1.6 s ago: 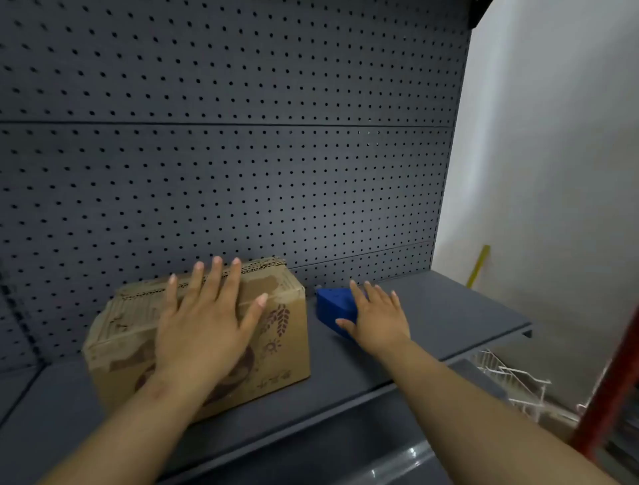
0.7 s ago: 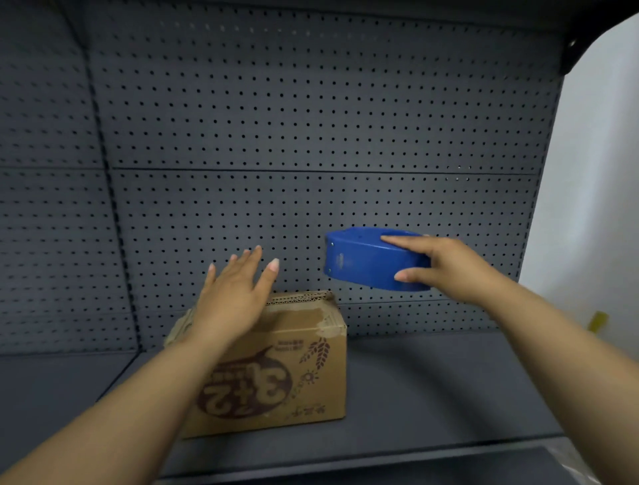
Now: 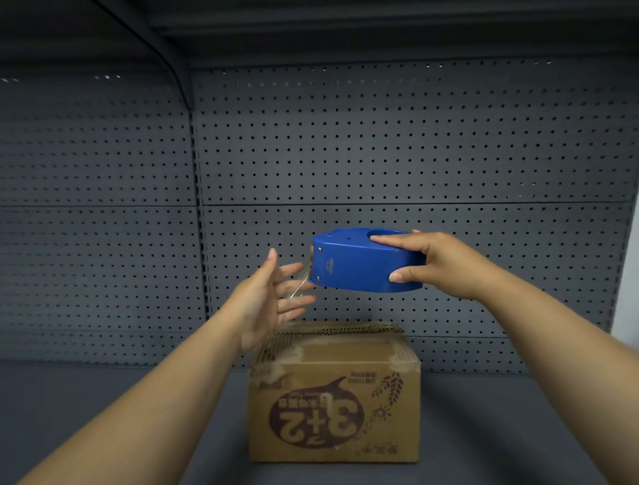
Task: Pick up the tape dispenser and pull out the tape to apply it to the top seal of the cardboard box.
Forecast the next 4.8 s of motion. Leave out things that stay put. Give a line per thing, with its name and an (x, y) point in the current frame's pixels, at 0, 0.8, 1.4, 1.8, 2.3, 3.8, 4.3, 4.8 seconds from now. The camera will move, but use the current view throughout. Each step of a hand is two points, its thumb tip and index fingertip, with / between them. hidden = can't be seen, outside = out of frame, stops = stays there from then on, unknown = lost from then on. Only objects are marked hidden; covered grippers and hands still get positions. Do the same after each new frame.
blue tape dispenser: (366, 260) (346, 287) (351, 288) (348, 290) (353, 305) (351, 316) (364, 310) (374, 308)
left hand: (276, 249)/(307, 265) (269, 292)/(265, 295) (265, 280)/(270, 291) (263, 288)/(263, 295) (275, 321)/(264, 333) (298, 337)/(281, 320) (304, 335)/(282, 321) (305, 335)/(283, 321)
right hand: (388, 275)/(368, 231) (365, 298)/(342, 264) (365, 296)/(345, 265) (363, 295)/(341, 266) (366, 308)/(345, 282) (363, 317)/(342, 301) (381, 313)/(360, 305) (377, 301)/(362, 288)

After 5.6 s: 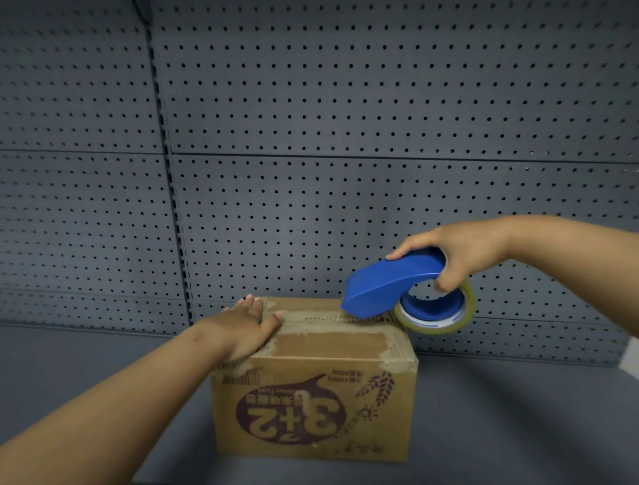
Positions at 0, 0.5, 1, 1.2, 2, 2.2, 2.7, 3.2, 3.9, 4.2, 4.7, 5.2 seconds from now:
blue tape dispenser: (406, 287) (490, 298) (469, 303) (458, 299) (445, 298) (446, 296) (445, 297) (437, 297) (439, 299) (426, 301) (429, 301) (455, 255)
right hand: (434, 286)/(385, 260) (517, 301)/(462, 274) (486, 293)/(434, 284) (467, 286)/(423, 280) (446, 277)/(409, 274) (449, 275)/(410, 275) (447, 279)/(410, 277) (443, 275)/(405, 276) (443, 278)/(405, 278) (423, 275)/(394, 281) (432, 271)/(400, 276) (456, 256)/(422, 232)

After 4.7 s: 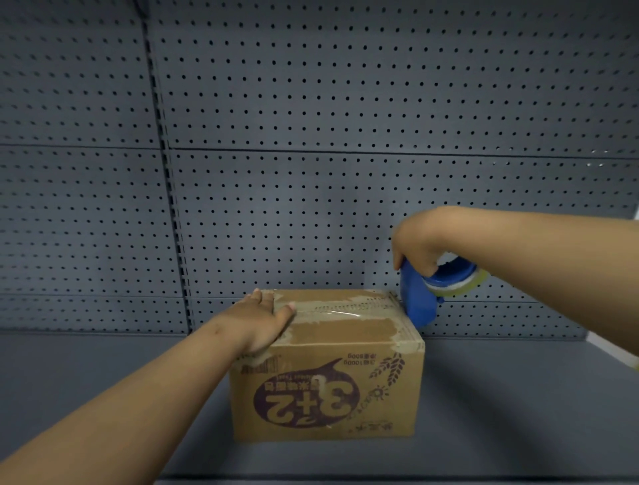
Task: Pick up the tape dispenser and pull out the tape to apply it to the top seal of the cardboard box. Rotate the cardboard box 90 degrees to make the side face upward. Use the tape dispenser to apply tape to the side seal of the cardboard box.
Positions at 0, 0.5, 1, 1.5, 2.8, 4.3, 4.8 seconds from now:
blue tape dispenser: (429, 284) (451, 242) (400, 218) (413, 222) (336, 227) (326, 230) (341, 232)
brown cardboard box with purple print: (326, 367) (326, 367) (331, 363) (329, 367) (304, 373) (316, 364) (316, 364)
left hand: (294, 303)/(271, 287) (291, 299)/(275, 281) (317, 283)/(308, 251) (423, 331)/(395, 299) (343, 350)/(342, 315) (258, 218)/(274, 231) (280, 249)/(285, 249)
right hand: (433, 256)/(401, 264) (452, 243)/(419, 222) (398, 218)/(384, 176) (414, 220)/(400, 173) (335, 226)/(323, 176) (348, 252)/(322, 184) (359, 257)/(343, 187)

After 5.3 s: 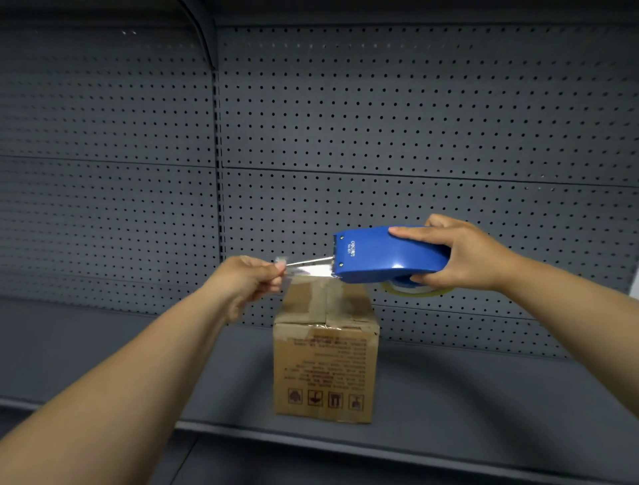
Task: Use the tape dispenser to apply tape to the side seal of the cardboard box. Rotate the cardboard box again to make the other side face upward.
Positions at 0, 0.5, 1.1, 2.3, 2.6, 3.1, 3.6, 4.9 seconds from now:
blue tape dispenser: (390, 257) (425, 300) (420, 310) (424, 316) (438, 325) (448, 331) (444, 324) (403, 244)
left hand: (285, 263)/(286, 273) (278, 305)/(271, 316) (279, 321)/(276, 329) (335, 318)/(330, 322) (334, 316)/(329, 321) (337, 317)/(332, 320) (339, 315)/(335, 323) (394, 318)/(366, 297)
right hand: (407, 273)/(391, 225) (438, 310)/(418, 265) (433, 318)/(411, 275) (442, 330)/(418, 285) (460, 341)/(431, 295) (478, 344)/(436, 302) (470, 321)/(407, 303) (399, 249)/(388, 221)

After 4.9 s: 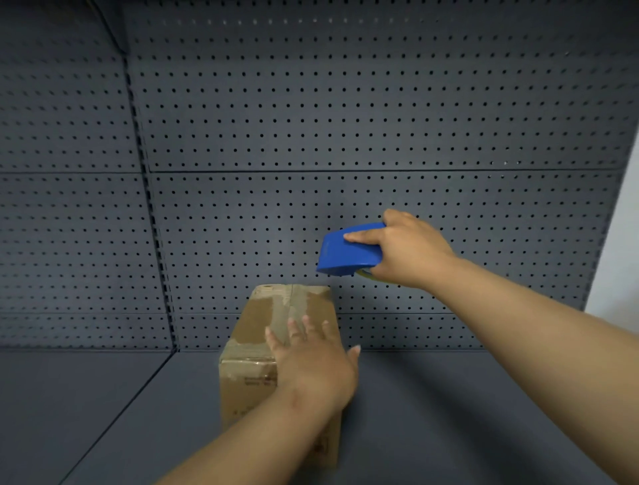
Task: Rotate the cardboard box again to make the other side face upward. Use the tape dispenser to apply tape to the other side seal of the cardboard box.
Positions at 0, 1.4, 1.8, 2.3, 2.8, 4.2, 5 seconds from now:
blue tape dispenser: (359, 252) (334, 245) (328, 245) (314, 247) (249, 247) (208, 293) (304, 346)
brown cardboard box with purple print: (282, 374) (260, 358) (253, 357) (262, 367) (213, 374) (217, 383) (217, 383)
left hand: (354, 339)/(324, 314) (182, 318)/(222, 308) (328, 316)/(311, 296) (277, 378)/(300, 334) (177, 344)/(204, 321) (160, 279)/(163, 302) (131, 341)/(121, 376)
right hand: (355, 259)/(341, 226) (332, 253)/(324, 217) (324, 253)/(320, 216) (311, 258)/(305, 218) (260, 267)/(242, 226) (234, 323)/(199, 273) (330, 369)/(295, 321)

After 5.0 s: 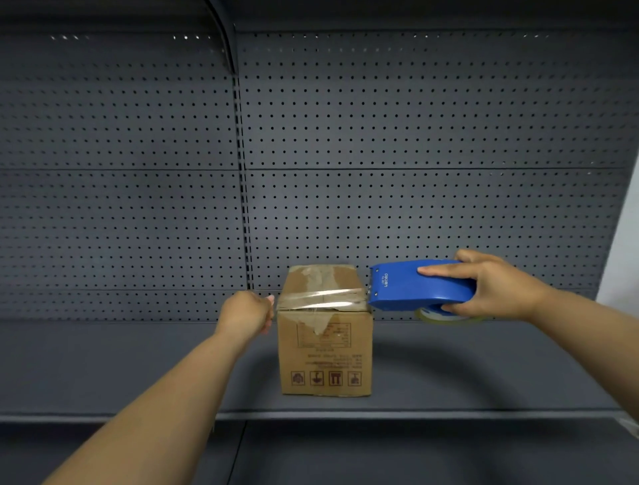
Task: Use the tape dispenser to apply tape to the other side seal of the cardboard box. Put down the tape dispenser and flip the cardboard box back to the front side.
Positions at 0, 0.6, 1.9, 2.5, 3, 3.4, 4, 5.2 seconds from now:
blue tape dispenser: (422, 287) (417, 296) (423, 296) (451, 309) (426, 305) (406, 291) (432, 298) (469, 323)
left hand: (270, 295)/(272, 317) (274, 308)/(278, 327) (338, 301)/(338, 291) (339, 303)/(341, 289) (336, 307)/(346, 285) (343, 300)/(343, 300) (336, 299)/(334, 311) (344, 307)/(347, 282)
right hand: (438, 304)/(421, 267) (431, 311)/(411, 276) (443, 313)/(418, 281) (473, 325)/(442, 292) (436, 298)/(393, 292) (405, 263)/(374, 282) (419, 309)/(412, 282) (392, 288)/(394, 268)

